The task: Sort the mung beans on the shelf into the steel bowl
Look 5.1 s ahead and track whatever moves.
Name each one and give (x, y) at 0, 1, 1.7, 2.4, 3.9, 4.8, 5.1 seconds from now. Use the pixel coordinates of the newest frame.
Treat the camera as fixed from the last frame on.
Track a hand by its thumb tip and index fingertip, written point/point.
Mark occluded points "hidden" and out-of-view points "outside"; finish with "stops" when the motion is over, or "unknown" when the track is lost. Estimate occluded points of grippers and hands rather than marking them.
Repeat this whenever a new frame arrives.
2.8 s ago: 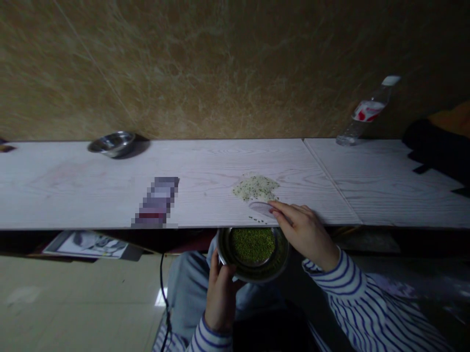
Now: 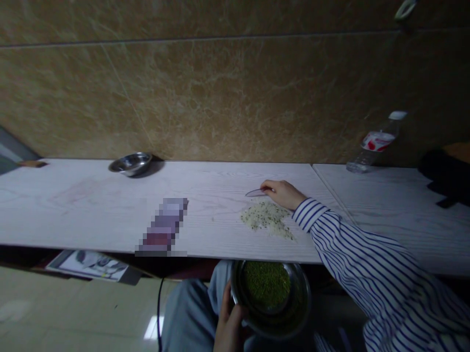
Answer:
clear plastic scraper: (257, 194) (267, 218) (272, 227) (281, 232) (278, 235) (275, 233) (280, 233)
left hand: (240, 298)/(231, 278) (248, 304)/(240, 280) (253, 308)/(242, 280) (251, 307)/(242, 279) (251, 311)/(238, 278) (247, 311)/(235, 279) (247, 311)/(236, 280)
right hand: (265, 191)/(258, 191) (283, 215)/(273, 215) (284, 226)/(275, 225) (298, 236)/(286, 226) (295, 241)/(284, 231) (291, 237)/(281, 227) (296, 239)/(286, 228)

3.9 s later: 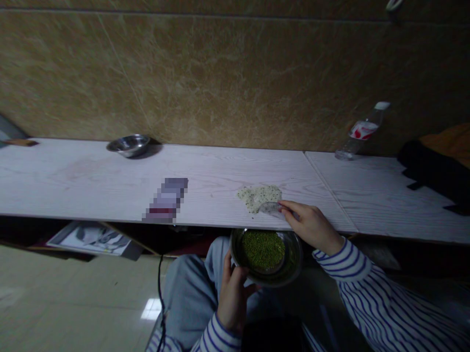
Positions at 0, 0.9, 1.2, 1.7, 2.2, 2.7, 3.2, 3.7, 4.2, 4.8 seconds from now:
clear plastic scraper: (270, 206) (268, 205) (272, 204) (265, 208) (266, 212) (274, 214) (274, 217) (267, 217) (265, 214) (267, 209)
right hand: (285, 210)/(276, 203) (282, 207)/(274, 200) (286, 208)/(278, 200) (279, 212)/(270, 205) (280, 214)/(271, 207) (289, 218)/(280, 211) (289, 219)/(279, 212) (281, 220)/(272, 213) (281, 218)/(270, 211) (281, 213)/(272, 206)

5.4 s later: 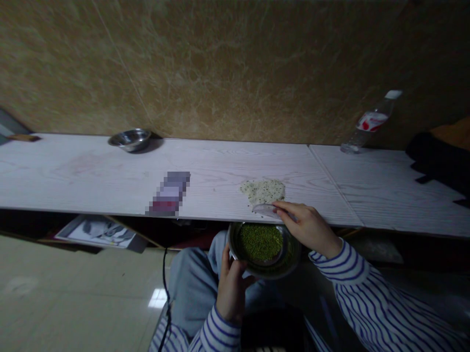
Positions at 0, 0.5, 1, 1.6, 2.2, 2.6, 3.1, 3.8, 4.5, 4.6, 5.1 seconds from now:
steel bowl of mung beans: (264, 249) (259, 248) (256, 247) (249, 246) (265, 252) (268, 253) (272, 252) stops
clear plastic scraper: (265, 208) (261, 207) (262, 201) (253, 221) (283, 210) (270, 200) (273, 182) (285, 178) (278, 183) (278, 184) (276, 188)
left hand: (243, 258)/(234, 237) (239, 257)/(230, 236) (236, 256)/(228, 236) (231, 255)/(221, 235) (243, 256)/(235, 237) (246, 257)/(236, 238) (250, 255)/(239, 235) stops
right hand: (279, 211)/(270, 204) (276, 211)/(267, 203) (274, 204)/(267, 197) (270, 221)/(259, 216) (301, 212)/(292, 206) (284, 200)/(274, 195) (285, 182)/(278, 178) (292, 180)/(288, 174) (286, 187)/(281, 181) (286, 188)/(281, 181) (286, 191)/(280, 185)

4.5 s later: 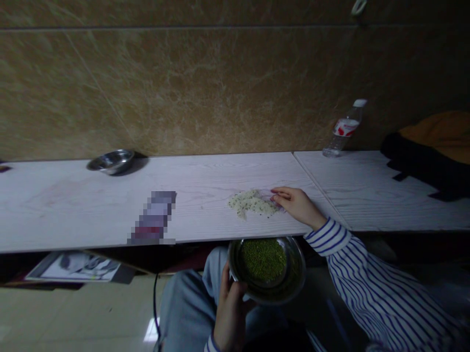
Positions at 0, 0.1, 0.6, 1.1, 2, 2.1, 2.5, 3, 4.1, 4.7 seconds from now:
clear plastic scraper: (266, 195) (265, 195) (264, 200) (268, 203) (263, 217) (265, 215) (268, 215) (273, 216) (275, 213) (272, 216)
right hand: (274, 198)/(268, 192) (274, 199)/(268, 192) (273, 202)/(267, 197) (278, 206)/(271, 199) (276, 217)/(267, 212) (277, 215)/(268, 210) (280, 215)/(272, 209) (286, 218)/(277, 211) (287, 215)/(280, 209) (285, 219)/(278, 212)

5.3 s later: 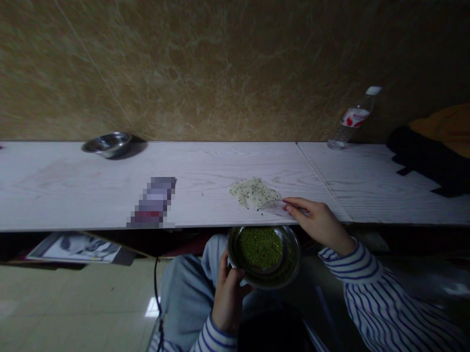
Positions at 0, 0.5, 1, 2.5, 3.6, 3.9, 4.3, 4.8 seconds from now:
steel bowl of mung beans: (264, 256) (263, 256) (262, 255) (257, 256) (254, 254) stops
clear plastic scraper: (274, 205) (273, 206) (271, 205) (259, 205) (257, 214) (248, 207) (257, 194) (262, 194)
left hand: (241, 265)/(234, 245) (240, 267)/(233, 244) (240, 266)/(234, 243) (236, 265)/(225, 243) (232, 265)/(221, 242) stops
right hand: (289, 207)/(282, 201) (286, 207)/(279, 202) (285, 206)/(276, 201) (274, 206)/(265, 201) (271, 213)/(263, 208) (263, 208)/(254, 202) (269, 196)/(262, 190) (275, 195)/(268, 189)

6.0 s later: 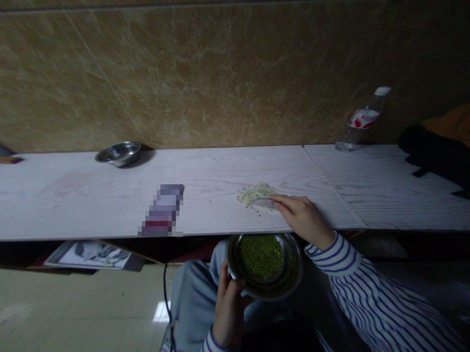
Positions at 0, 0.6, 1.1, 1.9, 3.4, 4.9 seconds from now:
clear plastic scraper: (264, 203) (272, 208) (271, 212) (266, 213) (265, 214) (268, 210)
right hand: (278, 204)/(269, 199) (287, 209)/(278, 204) (286, 214)/(278, 209) (281, 215)/(272, 209) (280, 213)/(270, 210) (282, 209)/(272, 205)

